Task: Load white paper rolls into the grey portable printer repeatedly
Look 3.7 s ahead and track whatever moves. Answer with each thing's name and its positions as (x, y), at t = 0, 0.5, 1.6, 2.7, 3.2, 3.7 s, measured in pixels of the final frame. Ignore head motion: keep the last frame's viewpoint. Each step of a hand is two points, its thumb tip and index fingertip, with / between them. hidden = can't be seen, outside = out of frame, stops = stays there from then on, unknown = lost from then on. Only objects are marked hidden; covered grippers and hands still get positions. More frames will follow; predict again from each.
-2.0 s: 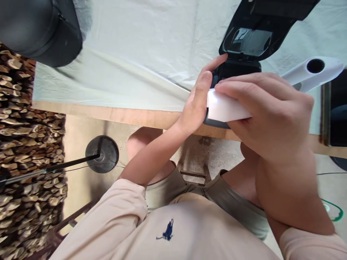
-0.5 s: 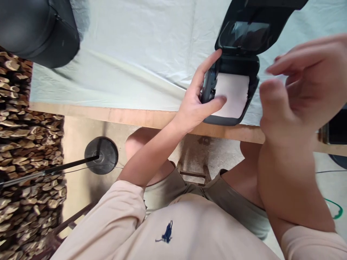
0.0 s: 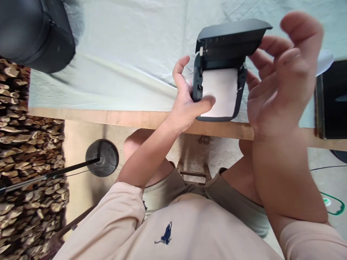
grey portable printer: (220, 79) (220, 84) (223, 81) (223, 83) (223, 85) (235, 63)
white paper roll with narrow core: (220, 90) (217, 111) (219, 106) (220, 109) (219, 109) (228, 93)
left hand: (222, 88)/(192, 55) (214, 78)/(205, 63) (117, 132)/(117, 124) unknown
right hand: (280, 55)/(281, 26) (230, 87)/(245, 42) (229, 89)/(249, 44) (230, 91)/(246, 47) (227, 91)/(244, 48) (251, 63)/(266, 16)

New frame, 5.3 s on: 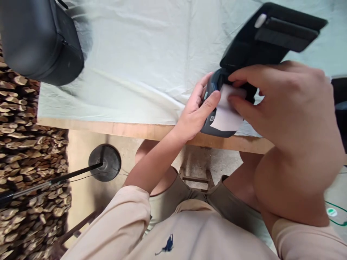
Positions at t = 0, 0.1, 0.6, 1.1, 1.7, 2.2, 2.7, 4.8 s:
grey portable printer: (233, 83) (232, 83) (226, 85) (212, 87) (216, 89) (219, 91) (222, 94) (227, 98)
white paper roll with narrow core: (230, 105) (231, 107) (231, 107) (271, 81) (251, 98) stops
white paper roll with wide black core: hidden hidden hidden hidden hidden hidden (252, 68) (222, 121)
left hand: (212, 86)/(212, 64) (214, 88)/(211, 64) (215, 86)/(225, 78) (191, 80)/(206, 81) (195, 78)/(213, 73) (199, 78)/(211, 66) (206, 84)/(216, 72) (199, 84)/(217, 81)
right hand: (232, 94)/(231, 80) (232, 98)/(232, 80) (233, 110)/(239, 85) (266, 85)/(268, 64) (260, 108)/(276, 78) unknown

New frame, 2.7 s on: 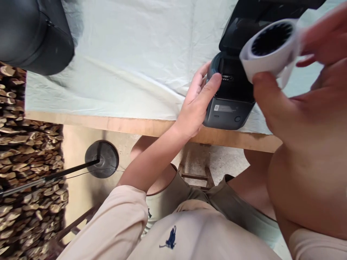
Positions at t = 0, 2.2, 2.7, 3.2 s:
grey portable printer: (230, 85) (237, 90) (237, 88) (241, 88)
white paper roll with wide black core: (271, 52) (230, 115) (226, 113) (240, 100)
left hand: (214, 72)/(225, 59) (206, 72)/(227, 68) (208, 73)/(218, 81) (221, 78)/(235, 76)
right hand: (248, 77)/(260, 53) (253, 93)/(268, 36) unknown

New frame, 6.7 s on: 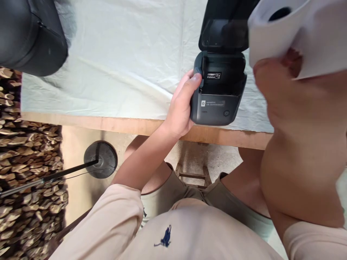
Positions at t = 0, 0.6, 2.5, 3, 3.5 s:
grey portable printer: (219, 82) (222, 85) (218, 86) (223, 87) (228, 85)
white paper roll with narrow core: (274, 56) (235, 80) (213, 107) (218, 104) (229, 94)
left hand: (199, 70)/(214, 65) (206, 73)/(218, 67) (184, 81)/(193, 82) (194, 69)/(221, 75) (207, 75)/(222, 71)

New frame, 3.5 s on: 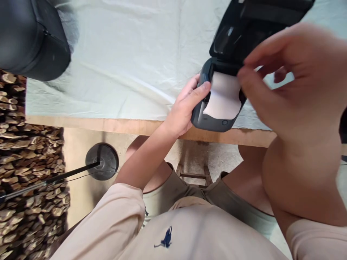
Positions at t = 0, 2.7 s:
grey portable printer: (223, 85) (216, 83)
white paper roll with narrow core: (224, 94) (252, 85)
right hand: (250, 68)/(245, 66) (241, 80)/(250, 18)

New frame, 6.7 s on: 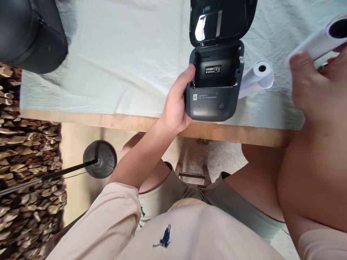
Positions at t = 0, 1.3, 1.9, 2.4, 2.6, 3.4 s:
grey portable printer: (216, 76) (215, 74) (209, 76) (212, 76) (211, 75) (220, 82)
white paper roll with narrow core: (258, 76) hidden (210, 65) (209, 76) (205, 80) (214, 106)
left hand: (193, 65)/(215, 62) (196, 66)/(211, 67) (202, 67)/(207, 70) (203, 66)/(205, 71) (202, 67)/(206, 70) (205, 75)/(203, 48)

